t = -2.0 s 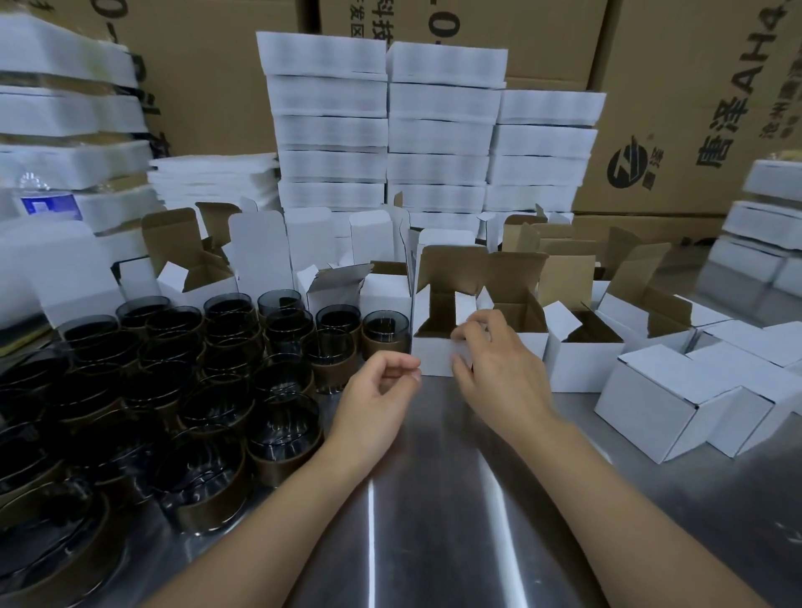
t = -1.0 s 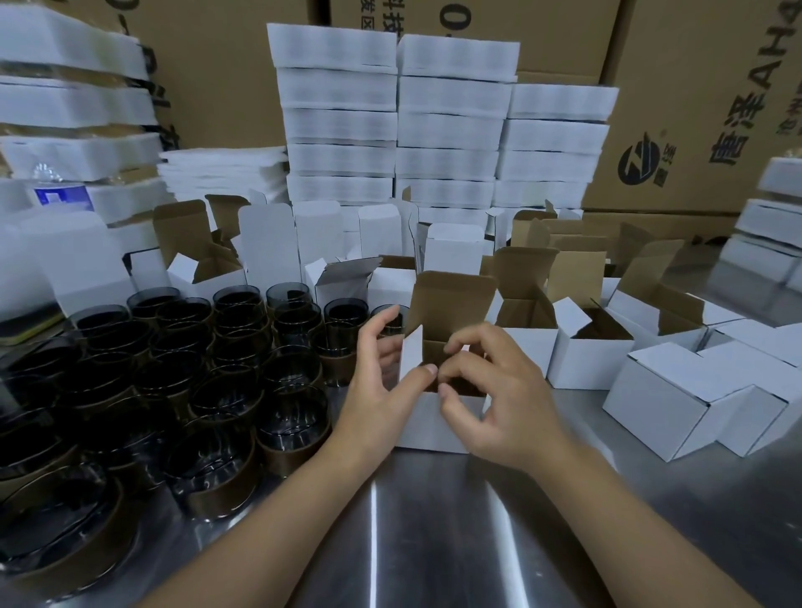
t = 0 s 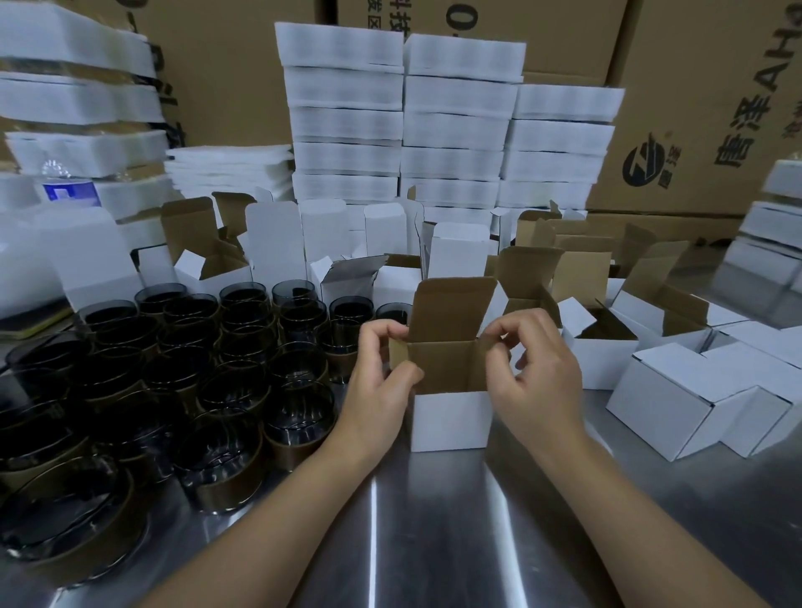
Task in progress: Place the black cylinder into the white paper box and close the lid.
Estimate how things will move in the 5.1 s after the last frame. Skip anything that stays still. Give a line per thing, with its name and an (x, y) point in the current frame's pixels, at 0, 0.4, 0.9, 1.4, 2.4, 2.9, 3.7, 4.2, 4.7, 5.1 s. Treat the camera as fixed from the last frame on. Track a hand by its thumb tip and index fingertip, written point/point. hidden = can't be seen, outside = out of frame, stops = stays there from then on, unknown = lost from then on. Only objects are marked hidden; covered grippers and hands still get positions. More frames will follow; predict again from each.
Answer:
white paper box: (450, 399) (449, 395) (444, 400) (453, 408) (462, 409) stops
black glass cylinder with brown band: (299, 426) (299, 426) (299, 426) (299, 426) (299, 426) (364, 394) (468, 342) (457, 377) (467, 383) (466, 385)
left hand: (417, 370)/(416, 334) (415, 371)/(415, 306) (414, 367)/(423, 338) (401, 374)/(427, 320) unknown
right hand: (491, 343)/(484, 333) (504, 339)/(497, 353) (474, 347)/(461, 340) (486, 341)/(457, 335) (312, 388)/(321, 367) unknown

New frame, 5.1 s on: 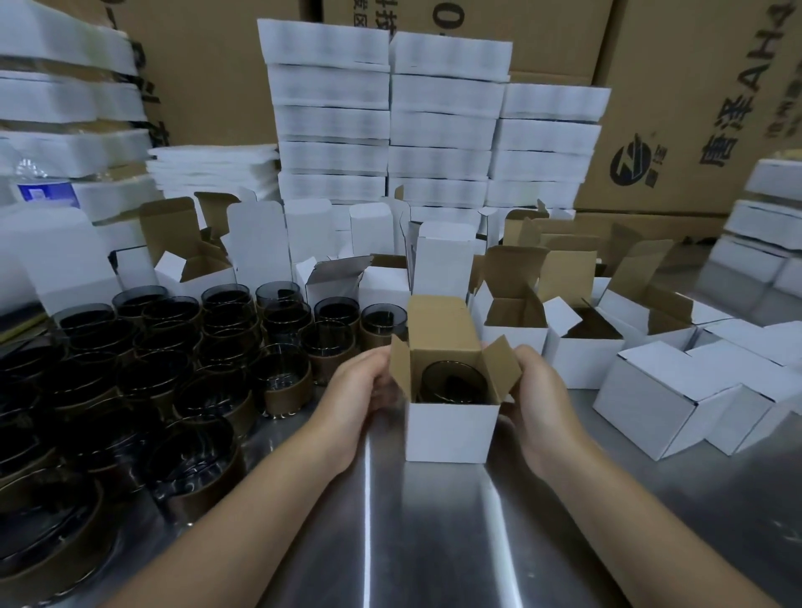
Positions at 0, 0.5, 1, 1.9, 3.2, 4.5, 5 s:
left hand: (392, 364)/(424, 369) (414, 368)/(420, 333) (402, 368)/(429, 364) (449, 424)/(454, 384) (441, 409)/(448, 364) (426, 389)/(447, 378) (422, 364)/(440, 354)
right hand: (494, 350)/(472, 364) (475, 359)/(462, 330) (488, 355)/(463, 360) (460, 409)/(440, 373) (449, 401)/(439, 358) (459, 395)/(432, 388) (463, 363)/(436, 375)

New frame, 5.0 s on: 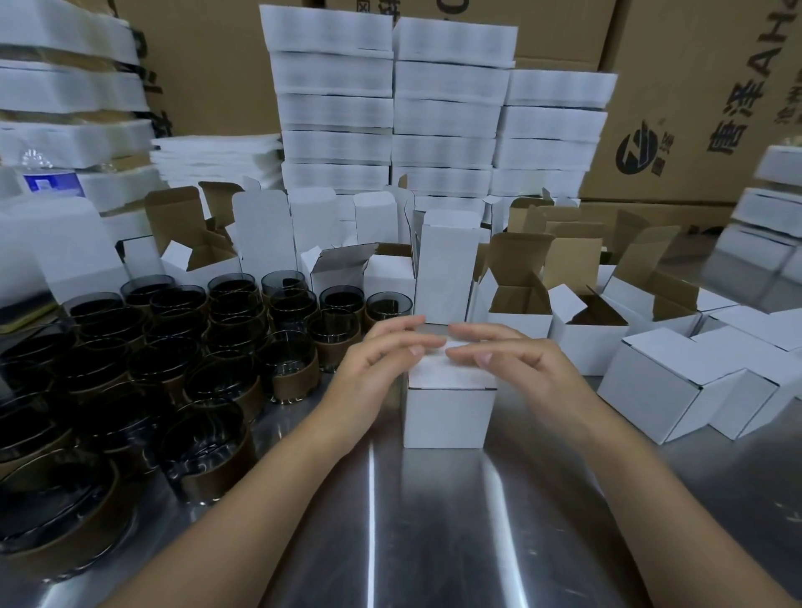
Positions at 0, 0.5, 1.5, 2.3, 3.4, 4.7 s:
white paper box: (449, 397) (448, 393) (567, 388) (596, 377) stops
white paper box: (511, 312) (511, 312) (511, 312) (486, 303) (424, 345) (424, 379)
left hand: (428, 349)/(446, 339) (400, 341)/(416, 337) (430, 363)/(450, 360) (418, 357)/(435, 354) (449, 388)/(396, 300) (401, 347)/(397, 272)
right hand: (468, 348)/(442, 358) (428, 401)/(433, 356) (562, 384)/(584, 352) (473, 323)/(475, 303) (424, 346)/(422, 334) (465, 327)/(446, 317)

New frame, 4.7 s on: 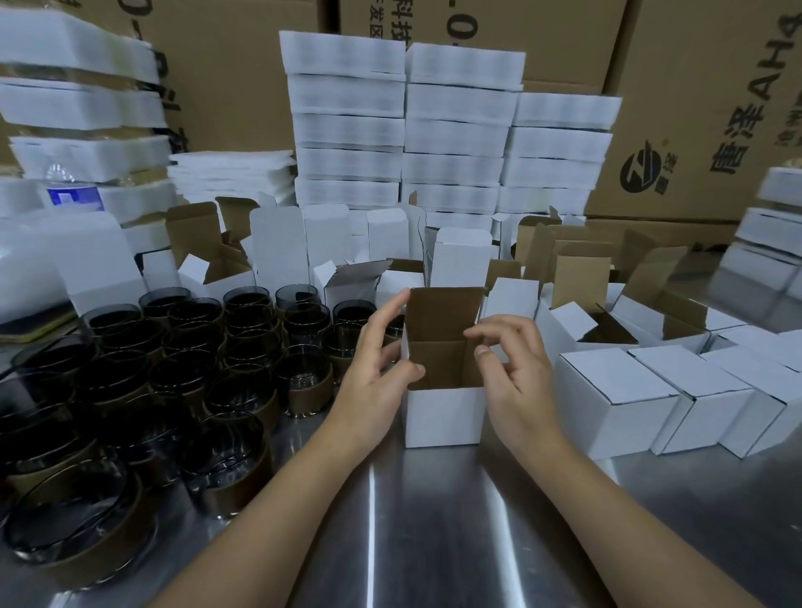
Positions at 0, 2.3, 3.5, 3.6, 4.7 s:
black glass cylinder with brown band: (228, 465) (394, 260) (447, 345) (446, 358) (440, 380)
left hand: (417, 363)/(415, 291) (423, 346)/(435, 322) (414, 341)/(432, 319) (417, 341)/(434, 321) (422, 348)/(429, 319)
right hand: (480, 344)/(461, 334) (406, 270)/(417, 266) (439, 354)/(449, 347) (430, 358)/(440, 354) (468, 318)/(473, 343)

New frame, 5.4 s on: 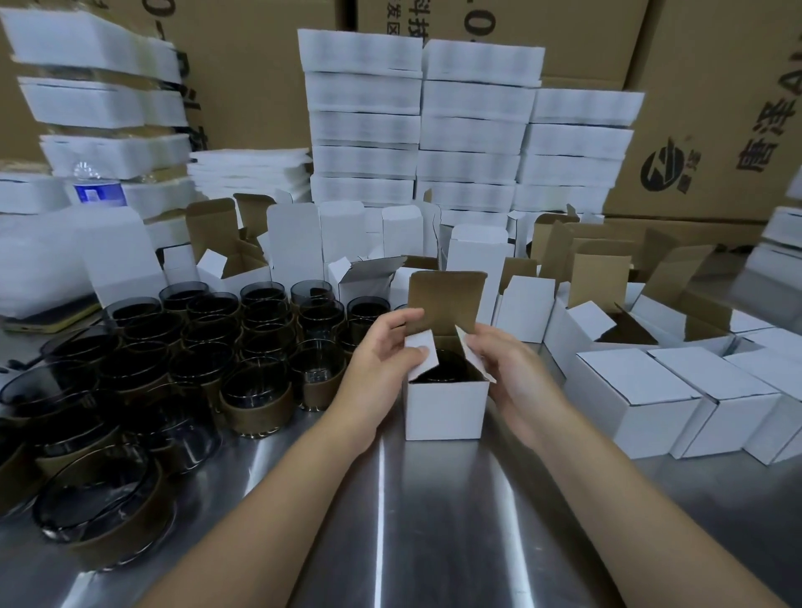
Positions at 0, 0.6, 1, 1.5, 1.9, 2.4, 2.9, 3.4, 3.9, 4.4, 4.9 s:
left hand: (422, 352)/(429, 315) (425, 357)/(421, 313) (416, 349)/(430, 341) (418, 357)/(431, 357) (418, 363)/(448, 366) (443, 405)/(447, 367) (442, 394)/(449, 359) (440, 370)/(446, 348) (432, 357)/(443, 354) (418, 352)/(442, 354) (422, 355)/(437, 347)
right hand: (462, 339)/(452, 328) (457, 349)/(454, 318) (464, 348)/(454, 340) (470, 338)/(452, 354) (451, 364)/(442, 358) (455, 404)/(440, 361) (450, 395)/(445, 355) (464, 376)/(445, 346) (455, 385)/(438, 349) (458, 346)/(435, 348) (454, 353)/(439, 350)

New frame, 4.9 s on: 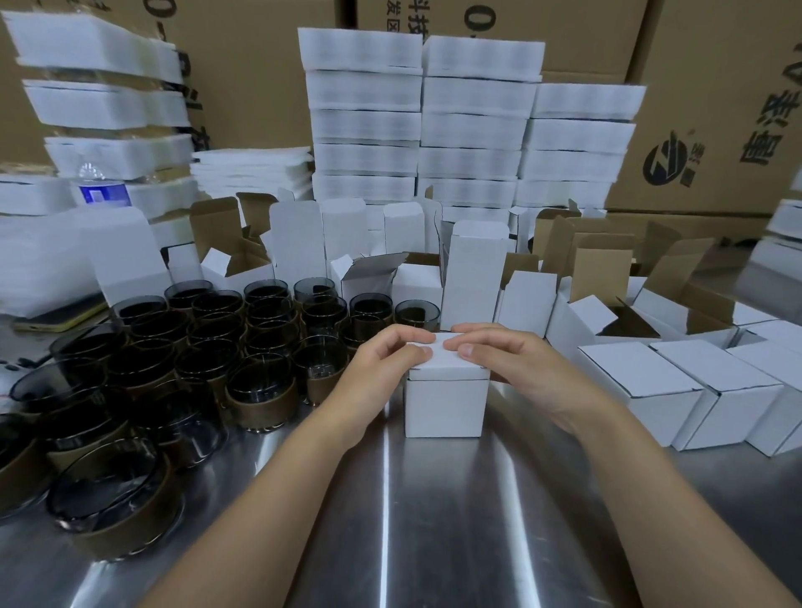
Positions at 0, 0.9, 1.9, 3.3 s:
white paper box: (445, 389) (445, 389) (607, 267) outside
left hand: (425, 350)/(438, 342) (430, 361)/(438, 340) (426, 324)/(418, 298) (430, 361)/(449, 372)
right hand: (456, 347)/(440, 344) (452, 362)/(439, 354) (593, 277)/(616, 219) (581, 322)/(593, 312)

